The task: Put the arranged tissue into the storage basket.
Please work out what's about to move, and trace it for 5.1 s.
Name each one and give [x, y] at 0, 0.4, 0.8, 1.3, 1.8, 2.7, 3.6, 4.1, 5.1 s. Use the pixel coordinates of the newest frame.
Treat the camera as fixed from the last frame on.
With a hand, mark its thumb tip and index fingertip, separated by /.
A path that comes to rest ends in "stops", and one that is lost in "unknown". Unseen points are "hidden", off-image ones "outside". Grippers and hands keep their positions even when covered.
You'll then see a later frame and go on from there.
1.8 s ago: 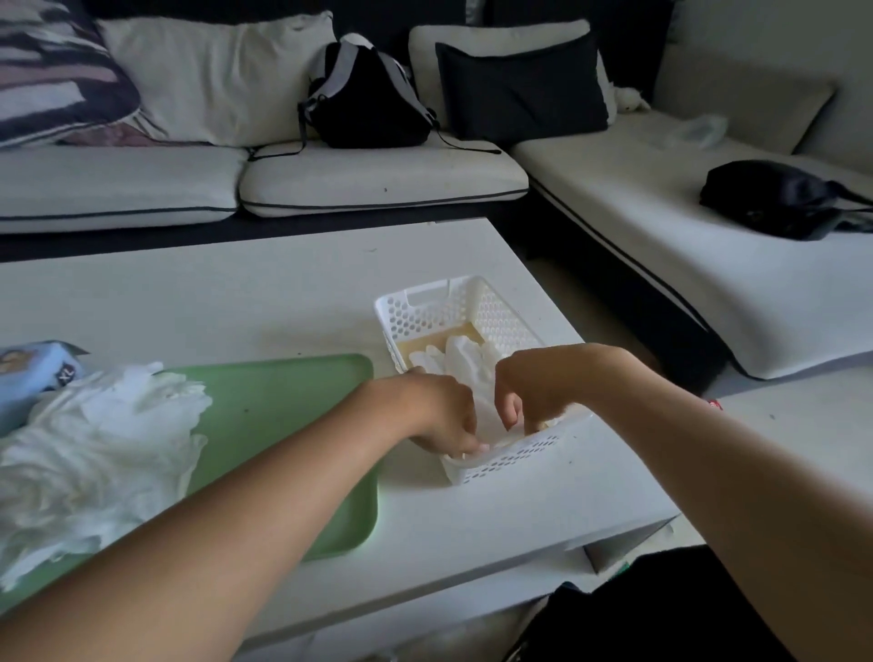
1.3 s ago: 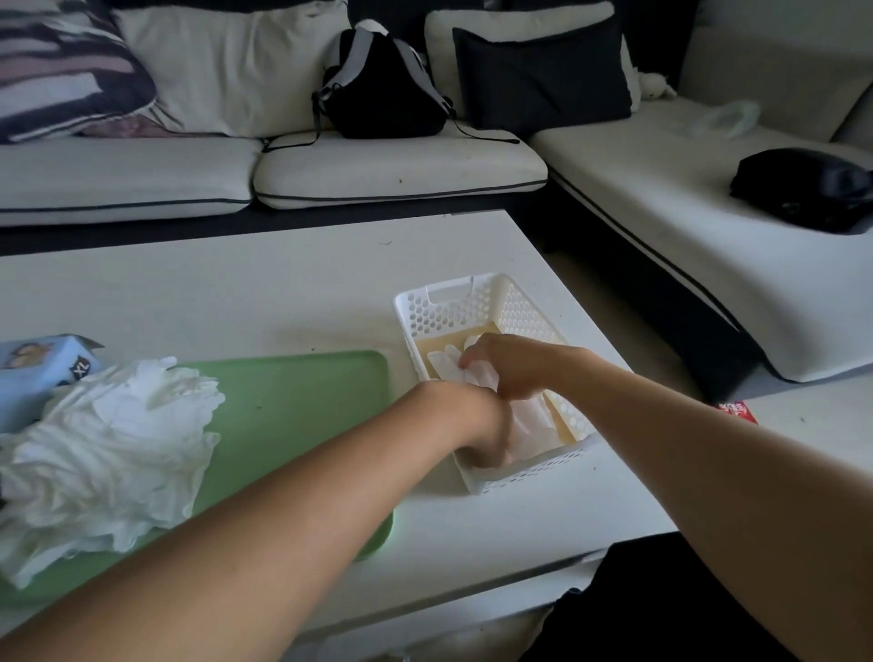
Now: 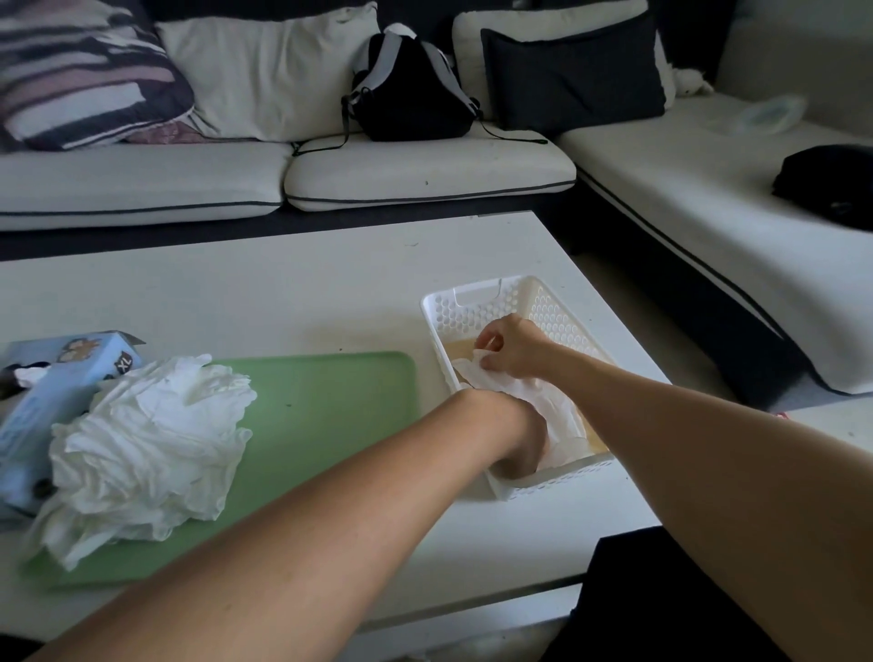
white disposable gloves: [543, 405] [534, 390] [545, 413] [545, 410] [543, 406] [541, 409] [529, 394] [540, 410] [400, 420]
left hand: [518, 464]/[528, 451] [514, 446]/[523, 447] [504, 434]/[491, 410] [501, 443]/[498, 434] [504, 449]/[495, 416] [498, 447]/[495, 408] [502, 443]/[510, 420] [526, 435]/[516, 389] [154, 417]/[119, 380]
right hand: [485, 358]/[479, 352] [521, 327]/[510, 323] [486, 360]/[498, 354] [487, 338]/[518, 352] [511, 346]/[527, 343] [506, 350]/[521, 349] [511, 356]/[535, 345] [501, 351]/[505, 331] [174, 435]/[175, 437]

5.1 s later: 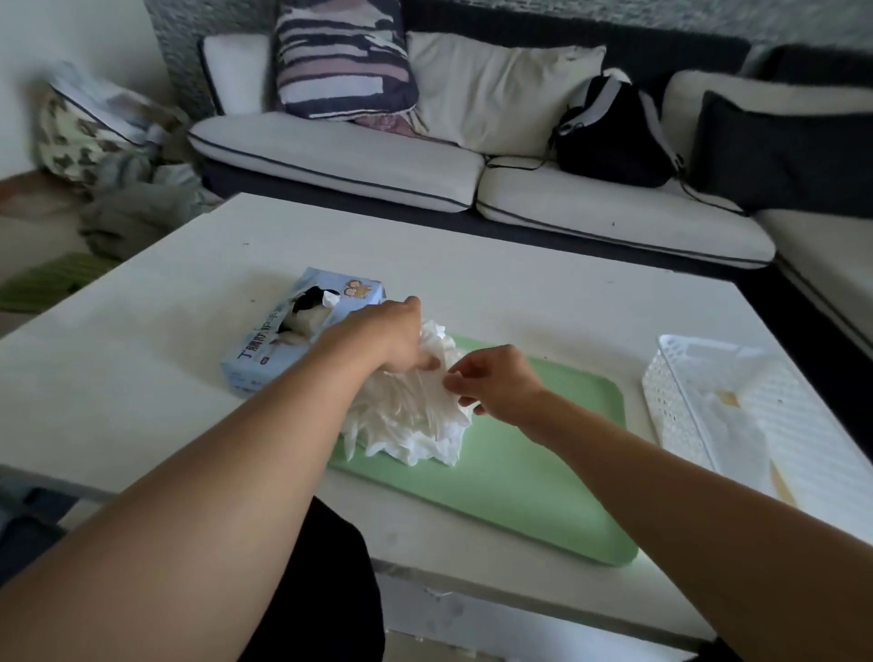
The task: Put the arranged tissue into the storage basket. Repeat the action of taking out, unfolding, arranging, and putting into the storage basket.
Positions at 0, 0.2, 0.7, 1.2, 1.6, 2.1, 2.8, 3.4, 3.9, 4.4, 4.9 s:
white disposable glove: [439, 375] [446, 379] [581, 331] [579, 383] [584, 419] [598, 355] [573, 470] [564, 476] stops
white disposable glove: hidden hidden hidden hidden hidden hidden hidden hidden [457, 352] [610, 378] [573, 392]
left hand: [441, 366]/[411, 326] [431, 370]/[418, 326] [433, 336]/[428, 294] [592, 332]/[591, 331] [567, 329]/[553, 352] [557, 366]/[559, 364] [566, 522]/[541, 448] [453, 355]/[431, 308] [426, 378]/[406, 334] [614, 354]/[568, 290] [607, 334]/[614, 343]
right hand: [447, 385]/[451, 388] [473, 384]/[472, 382] [615, 282]/[604, 256] [614, 327]/[623, 324] [613, 348]/[615, 352] [613, 369]/[620, 367] [548, 513]/[535, 426] [454, 367]/[460, 355] [503, 348]/[499, 355] [619, 317]/[594, 313] [600, 367]/[586, 347]

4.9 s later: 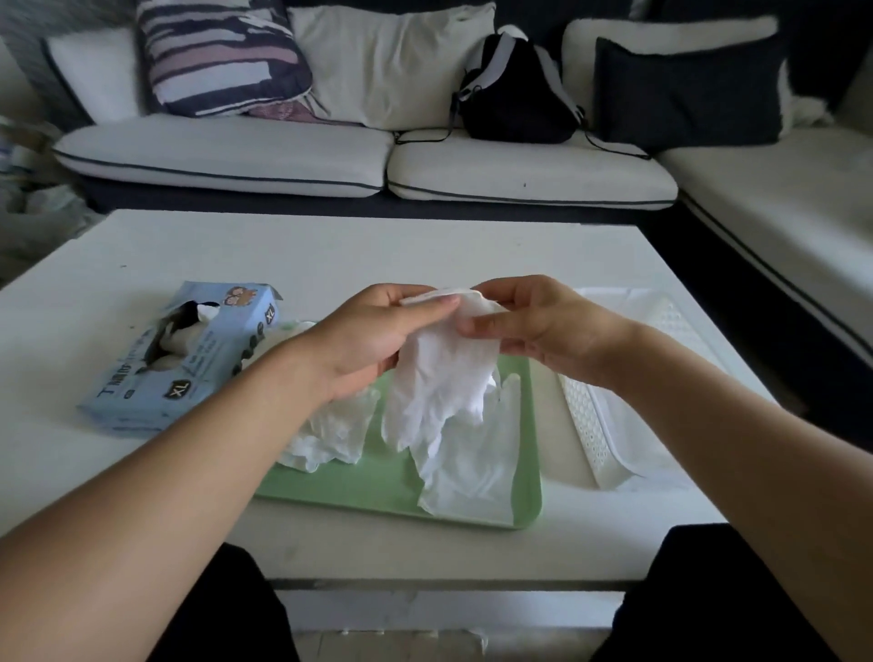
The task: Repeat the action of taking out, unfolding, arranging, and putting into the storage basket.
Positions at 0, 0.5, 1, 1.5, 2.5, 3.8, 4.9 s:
white disposable glove: [477, 467] [477, 467] [477, 467] [475, 458] [470, 441] [473, 421] [617, 321]
white disposable glove: [439, 369] [468, 386] [462, 391] [468, 410] [471, 428] [475, 419] [641, 310]
left hand: [458, 304]/[474, 311] [447, 301]/[449, 302] [440, 451]/[443, 447] [454, 506]/[436, 495] [442, 491]/[439, 469] [479, 489]/[470, 415] [602, 264]/[587, 263]
right hand: [457, 338]/[452, 319] [480, 317]/[496, 312] [484, 446]/[482, 437] [466, 518]/[473, 511] [493, 511]/[488, 473] [502, 433]/[503, 439] [638, 199]/[612, 234]

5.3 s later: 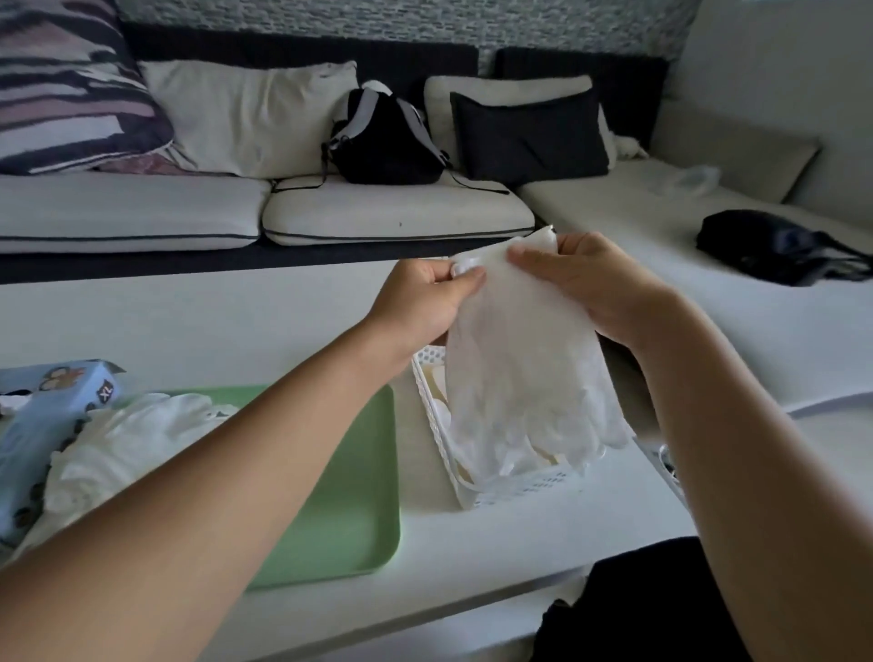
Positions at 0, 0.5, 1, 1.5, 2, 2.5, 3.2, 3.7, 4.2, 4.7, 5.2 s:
white disposable glove: [525, 362] [479, 326] [490, 405] hidden hidden hidden hidden hidden hidden hidden hidden
white disposable glove: [521, 355] [482, 326] [492, 401] [497, 441] [493, 427] [427, 457] stops
white disposable glove: hidden hidden hidden hidden hidden hidden [140, 460] [153, 427] [253, 423] [256, 435] [275, 456]
left hand: [482, 271]/[480, 296] [479, 349]/[471, 350] [488, 465]/[477, 466] [481, 420]/[477, 401] [469, 447]/[449, 418] [347, 385]/[357, 355] [155, 479]/[142, 422] [152, 468]/[138, 432] [281, 398]/[279, 358] [252, 370]/[274, 346] [258, 411]/[265, 394]
right hand: [510, 248]/[503, 272] [503, 347]/[500, 340] [538, 464]/[520, 457] [481, 440]/[475, 409] [494, 434]/[469, 364] [365, 384]/[360, 359] [180, 465]/[182, 472] [216, 401]/[207, 410] [275, 334]/[256, 352] [264, 372]/[267, 374] [294, 416]/[296, 402]

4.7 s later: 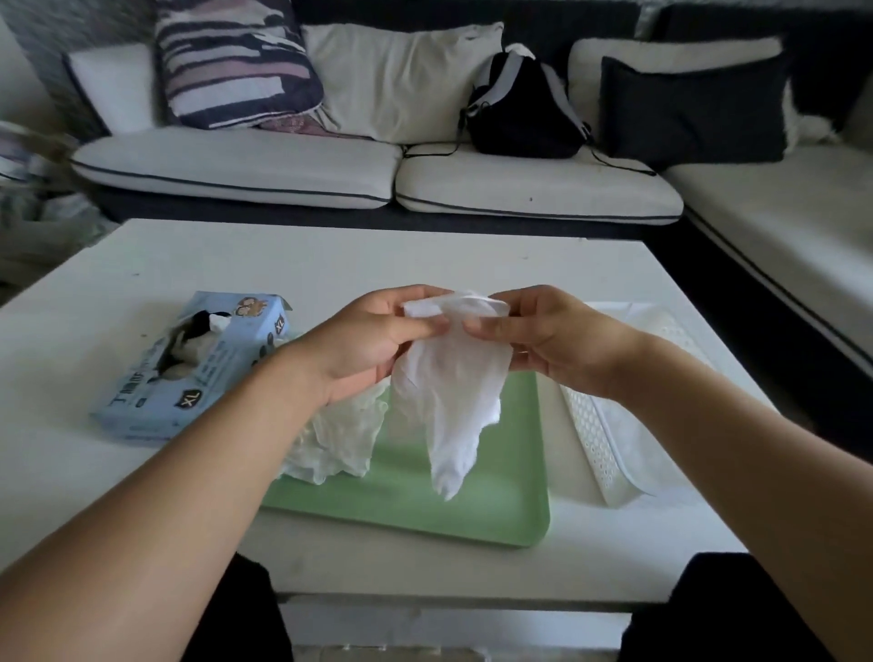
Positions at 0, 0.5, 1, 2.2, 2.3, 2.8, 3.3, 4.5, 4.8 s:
white disposable glove: [453, 389] [457, 413] [456, 362] [470, 438] [470, 439] [457, 462] [461, 452] stops
white disposable glove: hidden hidden hidden hidden hidden hidden [322, 377] [408, 378] [458, 401]
left hand: [446, 325]/[463, 305] [435, 366]/[441, 350] [429, 387]/[444, 379] [436, 523]/[438, 435] [437, 521]/[438, 435] [390, 393]/[382, 369] [314, 401]/[308, 362] [442, 338]/[440, 321] [456, 323]/[472, 340]
right hand: [468, 329]/[455, 331] [473, 377]/[475, 364] [482, 389]/[481, 379] [465, 375]/[466, 373] [469, 374]/[472, 367] [424, 452]/[424, 437] [321, 408]/[331, 393] [448, 290]/[440, 297] [461, 353]/[446, 344]

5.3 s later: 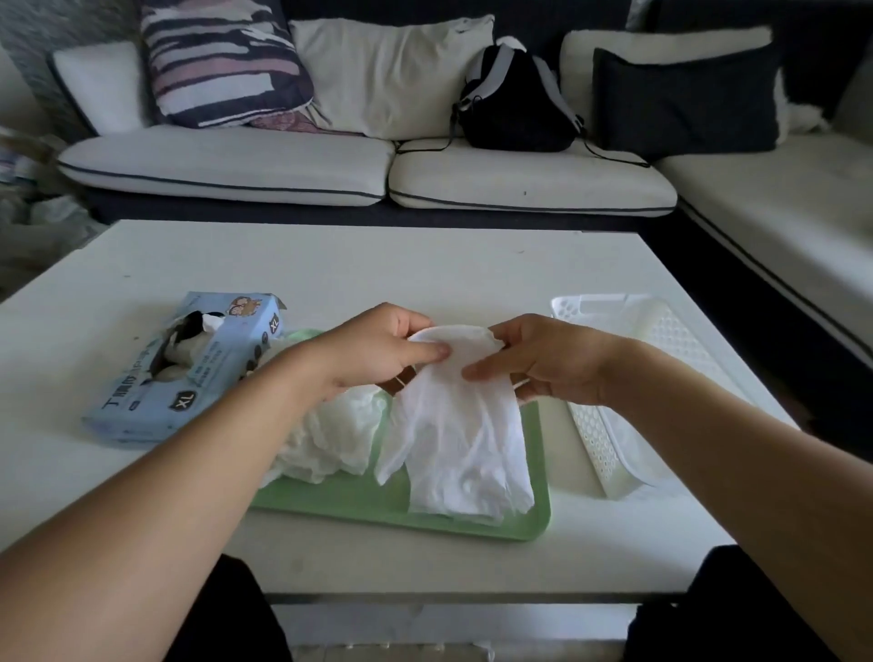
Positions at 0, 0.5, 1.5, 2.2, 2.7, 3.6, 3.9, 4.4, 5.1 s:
white disposable glove: [460, 447] [460, 447] hidden hidden hidden hidden hidden [460, 433] [507, 384]
white disposable glove: [457, 420] [465, 378] [460, 449] [447, 426] [472, 434] [470, 437] [462, 440] [460, 428] [507, 377]
left hand: [447, 350]/[450, 365] [440, 413]/[453, 404] [428, 409]/[416, 380] [410, 396]/[413, 371] [452, 500]/[466, 426] [458, 499]/[468, 411] [451, 471]/[441, 434] [435, 492]/[419, 479] [502, 343]/[503, 344]
right hand: [468, 384]/[456, 373] [487, 401]/[469, 371] [455, 415]/[449, 395] [455, 512]/[453, 488] [530, 389]/[512, 386] [528, 388]/[519, 387] [489, 455]/[491, 438] [482, 510]/[470, 493] [554, 347]/[509, 356]

